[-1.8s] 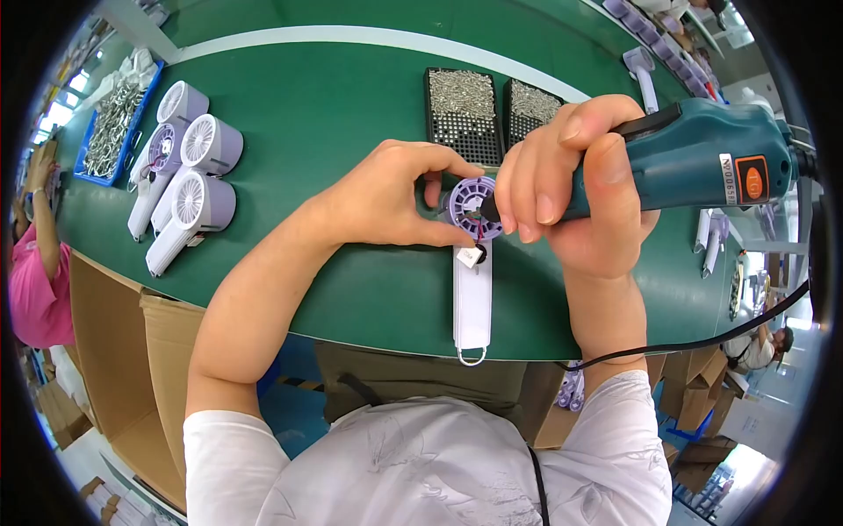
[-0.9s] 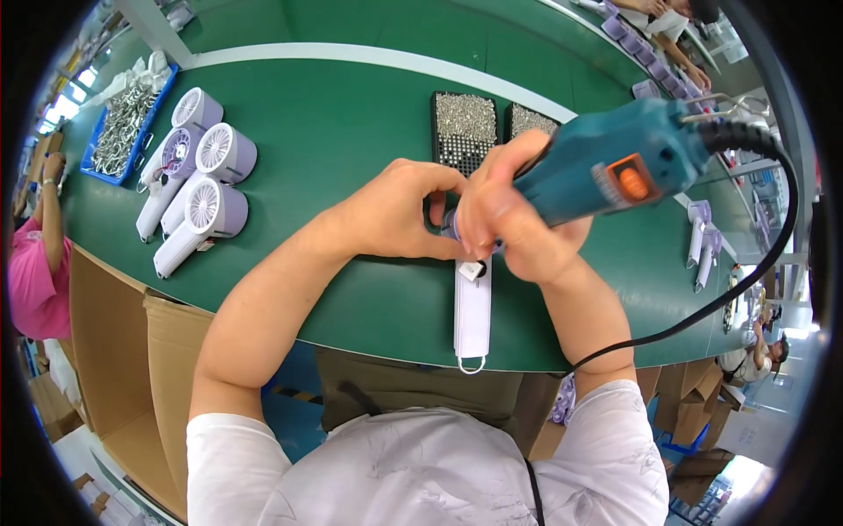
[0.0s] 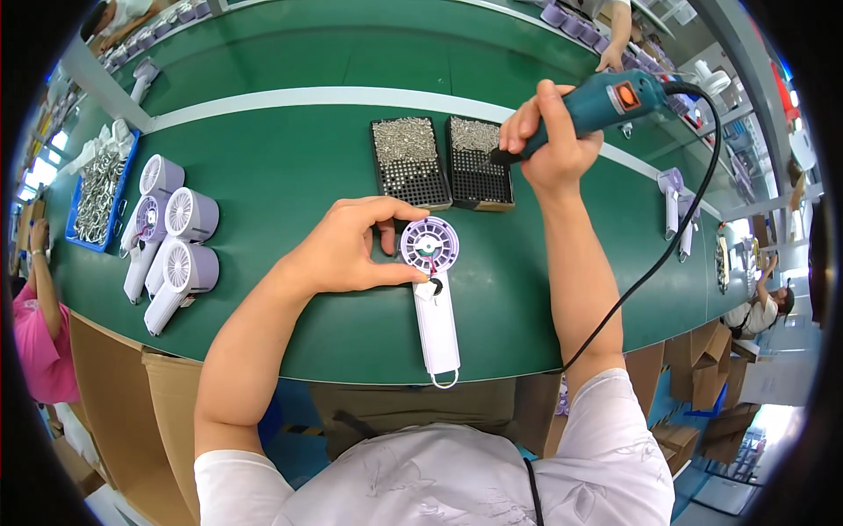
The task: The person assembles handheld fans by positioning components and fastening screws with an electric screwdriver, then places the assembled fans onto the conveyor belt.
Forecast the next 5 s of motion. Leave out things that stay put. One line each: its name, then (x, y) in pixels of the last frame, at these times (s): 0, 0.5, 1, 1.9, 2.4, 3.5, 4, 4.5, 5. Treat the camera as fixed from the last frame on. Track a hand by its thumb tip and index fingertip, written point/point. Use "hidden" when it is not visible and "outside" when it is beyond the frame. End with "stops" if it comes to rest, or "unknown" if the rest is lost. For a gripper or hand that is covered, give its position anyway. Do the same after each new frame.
teal electric screwdriver: (593, 108) (576, 109) (548, 97) (579, 154) (550, 155) (504, 105) (501, 111) (502, 111) (468, 95)
right hand: (544, 87)/(541, 94) (529, 88)/(520, 94) (490, 87)/(493, 95) (518, 124)/(500, 141) (469, 148)/(468, 151) (435, 94)/(432, 99) (433, 100)/(429, 103) (435, 100)/(429, 104) (395, 103)/(401, 113)

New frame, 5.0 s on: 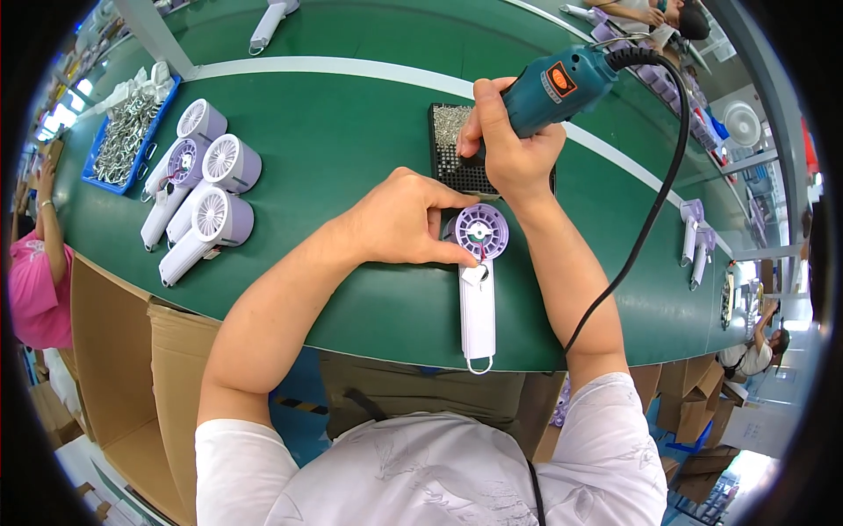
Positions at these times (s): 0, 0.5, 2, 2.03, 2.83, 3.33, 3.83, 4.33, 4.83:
teal electric screwdriver: (543, 96) (669, 188) (570, 262) (525, 273) (659, 227) (681, 236) (639, 247) (683, 270) (626, 121)
white and lilac handheld fan: (477, 281) (478, 282) (479, 289) (493, 307) (665, 209) (688, 220) (687, 232) stops
white and lilac handheld fan: (271, 20) (271, 20) (271, 20) (271, 20) (271, 20) (271, 20) (381, 3) (391, 18) (388, 123)
left hand: (465, 263)/(470, 207) (462, 262)/(470, 205) (456, 258)/(465, 204) (457, 256)/(466, 203) (470, 223)/(463, 210) (449, 176)/(440, 172) (379, 32)/(351, 33) (392, 28)/(381, 39) (401, 122)/(399, 136)
right hand: (475, 89)/(476, 99) (644, 151)/(627, 143) (528, 274)/(552, 241) (514, 294)/(541, 256) (653, 245)/(660, 246) (672, 246)/(682, 249) (639, 262)/(656, 247) (662, 240)/(664, 242) (578, 88)/(561, 85)

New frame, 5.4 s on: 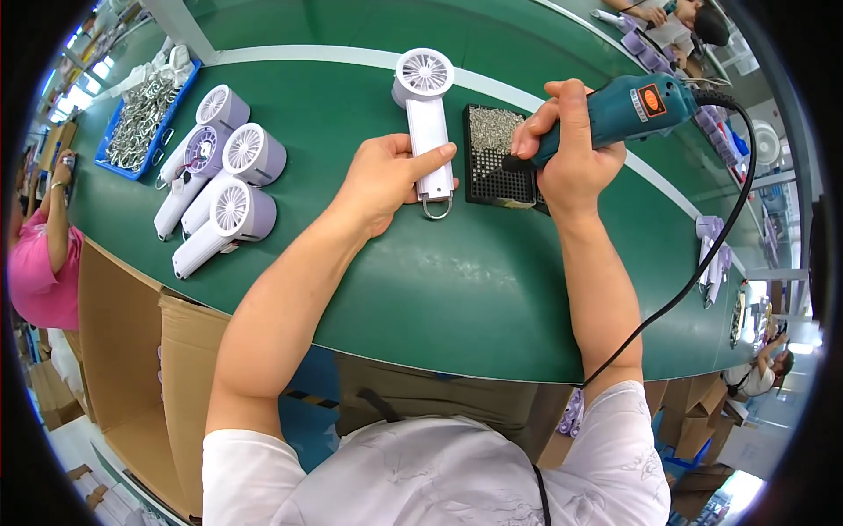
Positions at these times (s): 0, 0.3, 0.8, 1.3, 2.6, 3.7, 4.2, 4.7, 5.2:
teal electric screwdriver: (611, 118) (605, 117) (595, 126) (573, 99) (602, 168) (713, 203) (662, 169) (635, 124) (623, 117)
white and lilac handheld fan: (428, 128) (433, 133) (435, 140) (442, 141) (437, 143) (428, 136) (480, 277) (503, 288) (508, 294)
left hand: (453, 145)/(442, 154) (459, 150)/(447, 159) (464, 158)/(451, 169) (464, 159)/(449, 168) (466, 162)/(452, 175) (429, 191)/(397, 170) (469, 319)/(444, 278) (504, 316)/(462, 306) (475, 245)/(495, 204)
right hand: (566, 84)/(549, 89) (560, 85)/(544, 91) (526, 110)/(521, 113) (504, 88)/(505, 104) (544, 134)/(528, 134) (693, 162)/(680, 153) (625, 141)/(616, 142) (591, 93)/(581, 97) (577, 90)/(570, 94)

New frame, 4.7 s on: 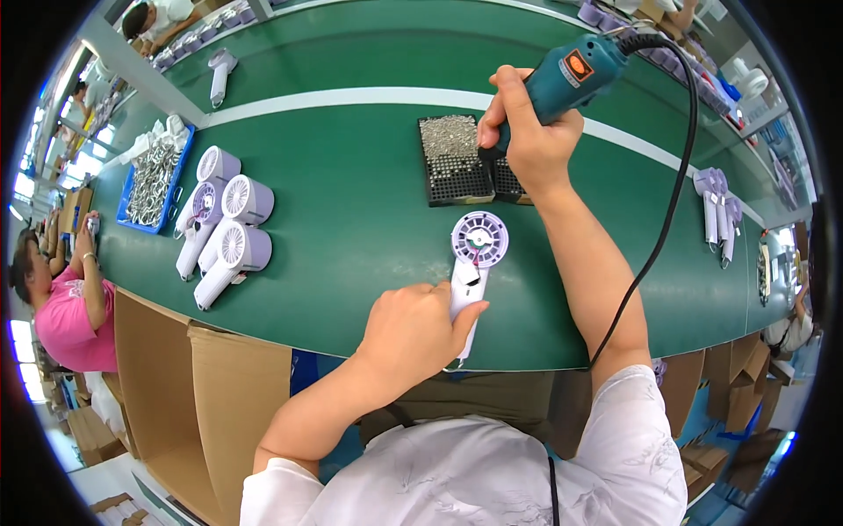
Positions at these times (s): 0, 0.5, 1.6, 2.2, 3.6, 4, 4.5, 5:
teal electric screwdriver: (558, 89) (550, 88) (625, 134) (595, 159) (650, 189) (634, 134) (621, 133) (617, 131)
white and lilac handheld fan: (470, 280) (473, 284) (482, 284) (482, 282) (489, 285) stops
left hand: (481, 307)/(442, 303) (434, 244)/(444, 203) (472, 261)/(493, 207) (475, 263)/(490, 210) (482, 268)/(493, 215) stops
right hand: (502, 76)/(498, 83) (496, 77)/(494, 83) (612, 91)/(563, 84) (544, 151)/(504, 147) (549, 225)/(524, 191) (589, 115)/(577, 116) (570, 118)/(558, 119) (563, 118)/(558, 123)

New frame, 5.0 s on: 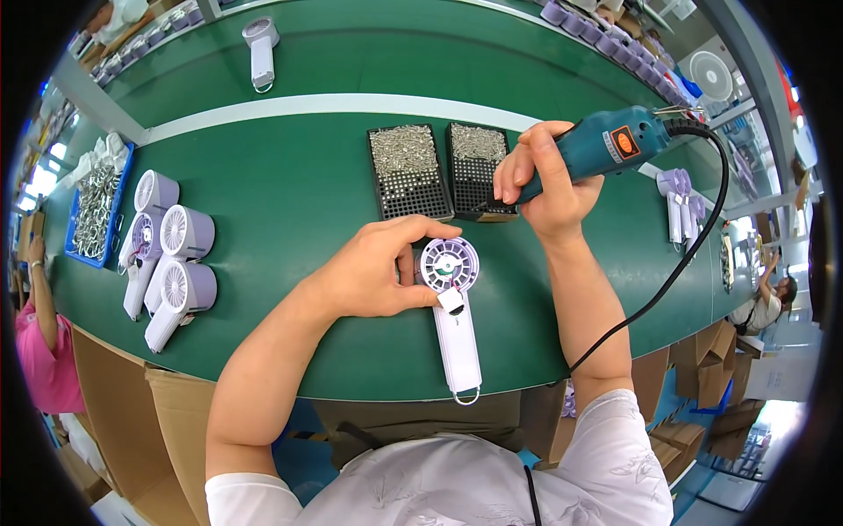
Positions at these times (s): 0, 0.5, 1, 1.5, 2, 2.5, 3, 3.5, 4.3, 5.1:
teal electric screwdriver: (595, 149) (583, 141) (631, 201) (589, 191) (558, 163) (520, 92) (507, 95) (500, 97) (643, 227) (598, 225)
right hand: (535, 133)/(528, 139) (527, 126)/(519, 126) (586, 165)/(560, 160) (507, 179)/(496, 177) (458, 178)/(462, 182) (467, 78)/(455, 81) (444, 87)/(438, 93) (428, 98)/(428, 102) (596, 198)/(577, 193) (499, 228)/(505, 234)

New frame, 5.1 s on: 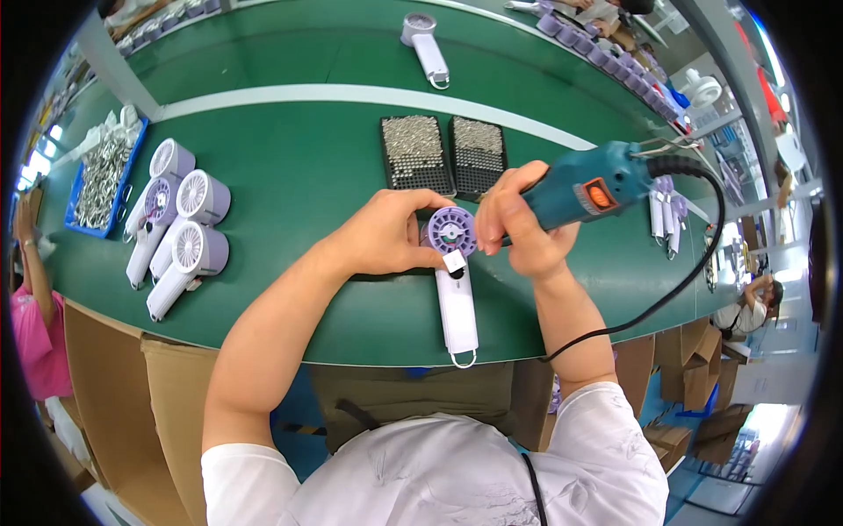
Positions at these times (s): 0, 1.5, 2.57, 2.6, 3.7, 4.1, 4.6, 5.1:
teal electric screwdriver: (577, 191) (641, 194) (516, 95) (511, 96) (498, 95) (471, 94) (526, 116) (486, 161)
white and lilac handheld fan: (454, 281) (656, 203) (639, 201) stops
white and lilac handheld fan: (182, 270) (160, 301) (318, 147) (320, 141) (299, 149) (340, 167) (347, 167) (348, 167)
left hand: (442, 266)/(447, 214) (233, 256)/(215, 229) (329, 153)/(344, 136) (331, 150)/(344, 133) (340, 151)/(329, 153) (371, 178)/(363, 180) (375, 183)/(368, 182) (377, 183)/(372, 183)
right hand: (496, 193)/(500, 200) (636, 207)/(647, 206) (458, 82)/(450, 81) (455, 82)/(447, 82) (440, 85)/(434, 91) (409, 93)/(411, 106) (480, 88)/(463, 84) (438, 143)/(418, 134)

